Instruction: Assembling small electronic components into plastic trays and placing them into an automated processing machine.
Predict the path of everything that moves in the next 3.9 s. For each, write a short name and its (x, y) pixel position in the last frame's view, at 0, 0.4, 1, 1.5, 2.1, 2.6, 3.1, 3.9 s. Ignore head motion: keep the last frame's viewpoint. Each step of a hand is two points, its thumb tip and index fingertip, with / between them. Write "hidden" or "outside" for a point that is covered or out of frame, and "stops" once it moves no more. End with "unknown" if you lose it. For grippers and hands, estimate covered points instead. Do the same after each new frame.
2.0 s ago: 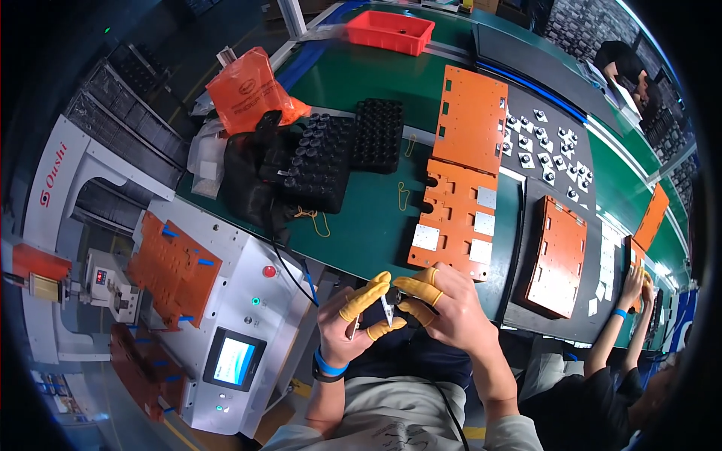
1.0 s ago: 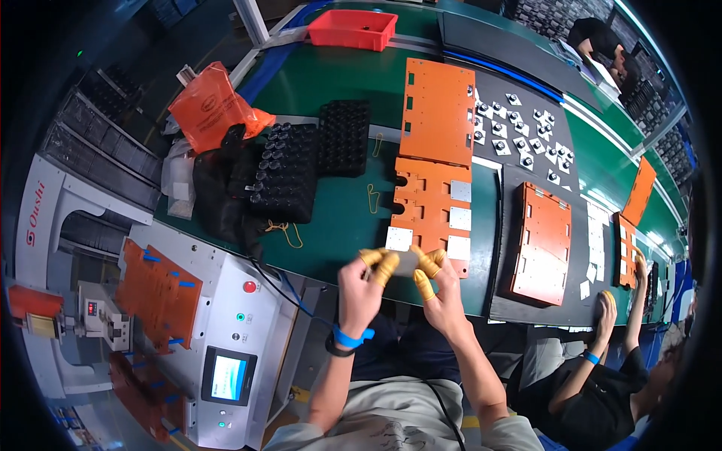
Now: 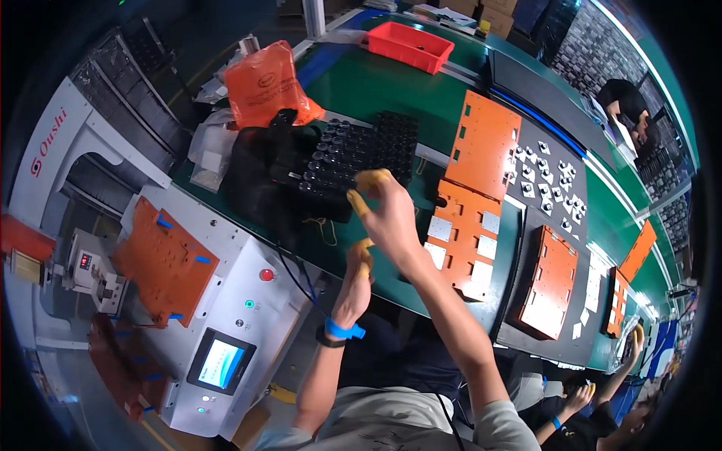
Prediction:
square metal plate: hidden (342, 302) (333, 295) (372, 321) (395, 319) (410, 293) (436, 291) (425, 198)
small black lens holder: hidden hidden (351, 287) (380, 306) (398, 307) (411, 287) hidden hidden
left hand: (366, 255)/(369, 238) (338, 292)/(348, 269) (344, 324)/(331, 266) (392, 336)/(366, 293) (407, 335)/(389, 294) (412, 303)/(399, 276) (420, 290)/(417, 283) (412, 191)/(403, 196)
right hand: (353, 195)/(360, 182) (328, 159)/(341, 154) (352, 298)/(359, 282) (379, 319)/(384, 296) (397, 321)/(404, 298) (407, 302)/(417, 278) (427, 303)/(432, 280) (468, 316)/(475, 295)

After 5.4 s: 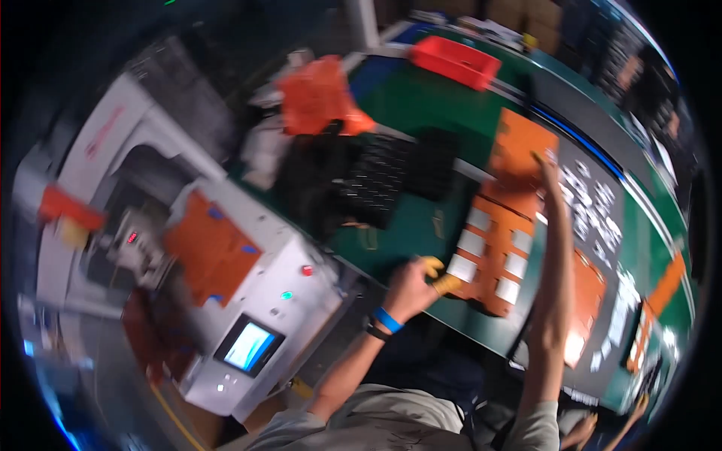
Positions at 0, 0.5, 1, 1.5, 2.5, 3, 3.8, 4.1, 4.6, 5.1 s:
orange hinged fixture tray: (505, 214) (489, 250) (491, 247) (386, 248) (182, 244) stops
orange hinged fixture tray: (155, 333) (155, 333) (155, 333) (155, 333) (155, 333) (155, 333) (155, 333) (155, 333) (145, 336) (145, 345)
left hand: (454, 280)/(439, 266) (454, 294)/(442, 273) (469, 295)/(453, 278) (370, 377)/(341, 350) (200, 285)/(189, 290) (194, 284)/(185, 286) (185, 335)/(176, 330) (174, 373)/(174, 364) (158, 364)/(165, 358) (151, 363)/(145, 358)
right hand: (534, 150)/(541, 158) (522, 266)/(534, 248) (527, 279)/(518, 266) (483, 323)/(473, 276) (199, 230)/(197, 227) (198, 231)/(195, 233) (292, 292)/(290, 287) (291, 294)/(289, 287) (281, 299)/(273, 289) (276, 303)/(269, 295)

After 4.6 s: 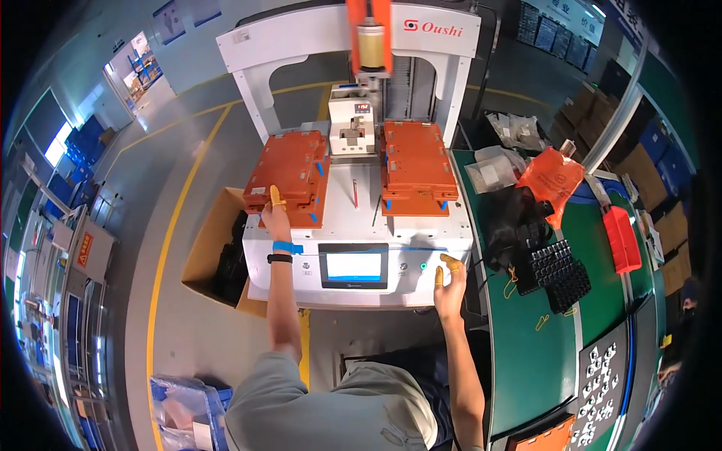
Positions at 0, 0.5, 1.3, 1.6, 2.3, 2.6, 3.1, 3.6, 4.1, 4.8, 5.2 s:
orange hinged fixture tray: (287, 168) (286, 174) (452, 292) (499, 330) (531, 373) (542, 377) (546, 383) stops
left hand: (272, 195)/(281, 199) (276, 190)/(272, 180) (396, 316)/(410, 287) (447, 339)/(465, 313) (508, 371)/(519, 360) (520, 376)/(520, 375) (518, 369)/(512, 384) (503, 372)/(517, 356) (503, 372)/(513, 353) (502, 375)/(513, 355) (507, 380)/(516, 359)
right hand: (440, 269)/(444, 259) (451, 271)/(453, 262) (454, 341)/(460, 332) (489, 371)/(495, 368) (507, 447)/(517, 450) outside (501, 406)/(530, 391) (506, 404)/(531, 387) outside unknown

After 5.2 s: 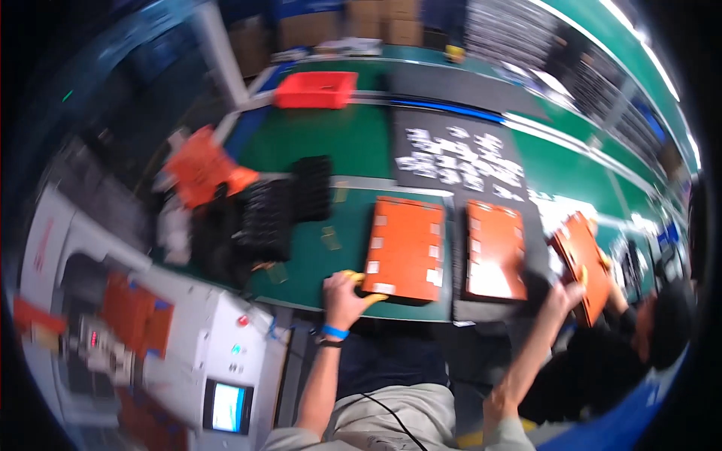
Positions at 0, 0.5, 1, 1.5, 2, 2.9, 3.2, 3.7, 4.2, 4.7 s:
orange hinged fixture tray: (584, 266) (418, 262) (241, 312) (202, 386) (176, 430) (132, 419) (132, 419) (139, 415) stops
left hand: (383, 295)/(361, 280) (377, 323)/(358, 270) (244, 348)/(245, 329) (182, 418)/(176, 402) outside/(158, 440) (148, 431)/outside (147, 428)/outside (167, 432)/outside (232, 428)/(223, 441) (276, 357)/(258, 348)
right hand: (577, 258)/(576, 249) (468, 274)/(457, 260) (259, 342)/(259, 319) (245, 314)/(222, 339) (177, 425)/(178, 428) (136, 420)/(136, 419) (142, 421)/(142, 419) (168, 397)/(167, 404) (264, 349)/(249, 357) (396, 304)/(396, 275)

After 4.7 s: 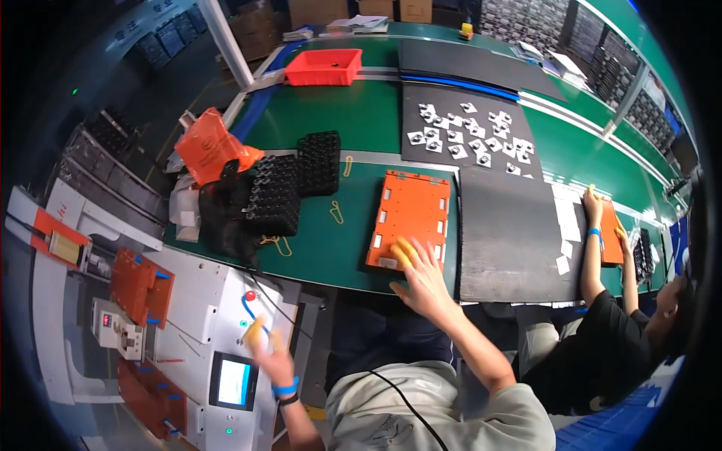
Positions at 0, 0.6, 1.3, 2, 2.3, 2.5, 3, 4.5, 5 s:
orange hinged fixture tray: (411, 221) (411, 224) (413, 183) stops
square metal plate with lens: hidden (389, 198) (389, 198) (392, 188) (377, 182) (373, 175) (384, 176) hidden hidden
square metal plate with lens: hidden (386, 221) (386, 221) (391, 212) (376, 206) (373, 201) (377, 199) hidden hidden
square metal plate with lens: hidden (383, 247) (383, 247) (383, 247) (383, 247) (383, 247) (383, 247) (376, 265) (372, 244)
square metal plate with lens: hidden (438, 203) (433, 208) (501, 145) (487, 143) (481, 140) hidden hidden hidden
left hand: (278, 336)/(260, 327) (381, 272)/(363, 256) (377, 208)/(363, 211) (372, 192)/(368, 193) (359, 188)/(355, 193) (355, 185)/(353, 186) (372, 181)/(379, 186) (372, 260)/(362, 265) (365, 240)/(362, 247)
right hand: (395, 281)/(394, 250) (422, 181)/(434, 161) (436, 195)/(454, 194) (501, 145)/(503, 146) (490, 144)/(490, 141) (484, 144)/(484, 140) (475, 143)/(478, 140) (483, 113)/(486, 114) (437, 262)/(450, 262)

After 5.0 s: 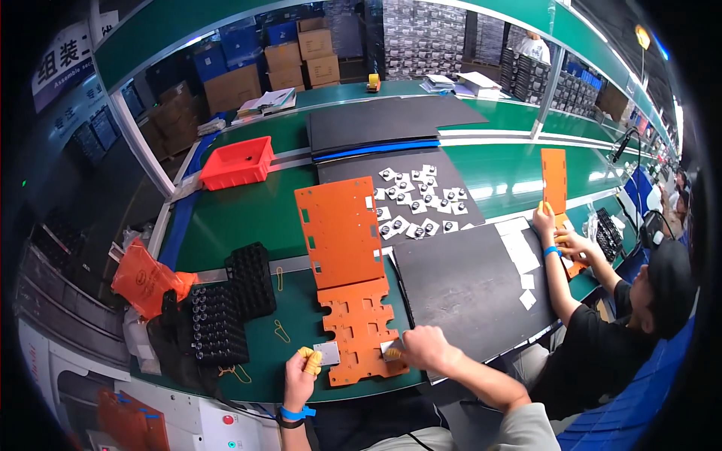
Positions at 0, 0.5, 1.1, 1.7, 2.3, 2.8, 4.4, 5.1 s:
square metal plate with lens: (327, 353) (334, 359) (344, 339) (365, 329) (419, 215) hidden hidden hidden
square metal plate with lens: (391, 350) (415, 304) (400, 214) hidden hidden hidden hidden hidden
bunch of white square plates: (521, 254) (521, 254) (521, 254) (521, 254) (521, 254) (521, 254) (474, 286) (473, 287)
left hand: (319, 354)/(318, 361) (323, 362)/(323, 369) (328, 342)/(336, 350) (354, 328)/(362, 343) (351, 326)/(363, 339) (369, 335)/(371, 337) (353, 332)/(361, 338) (350, 331)/(360, 338)
right hand: (397, 350)/(411, 346) (408, 300)/(423, 302) (400, 218)/(399, 217) (380, 316)/(374, 313) (416, 212)/(428, 211) (403, 291)/(409, 270) (459, 294)/(477, 272) (486, 301)/(517, 291)

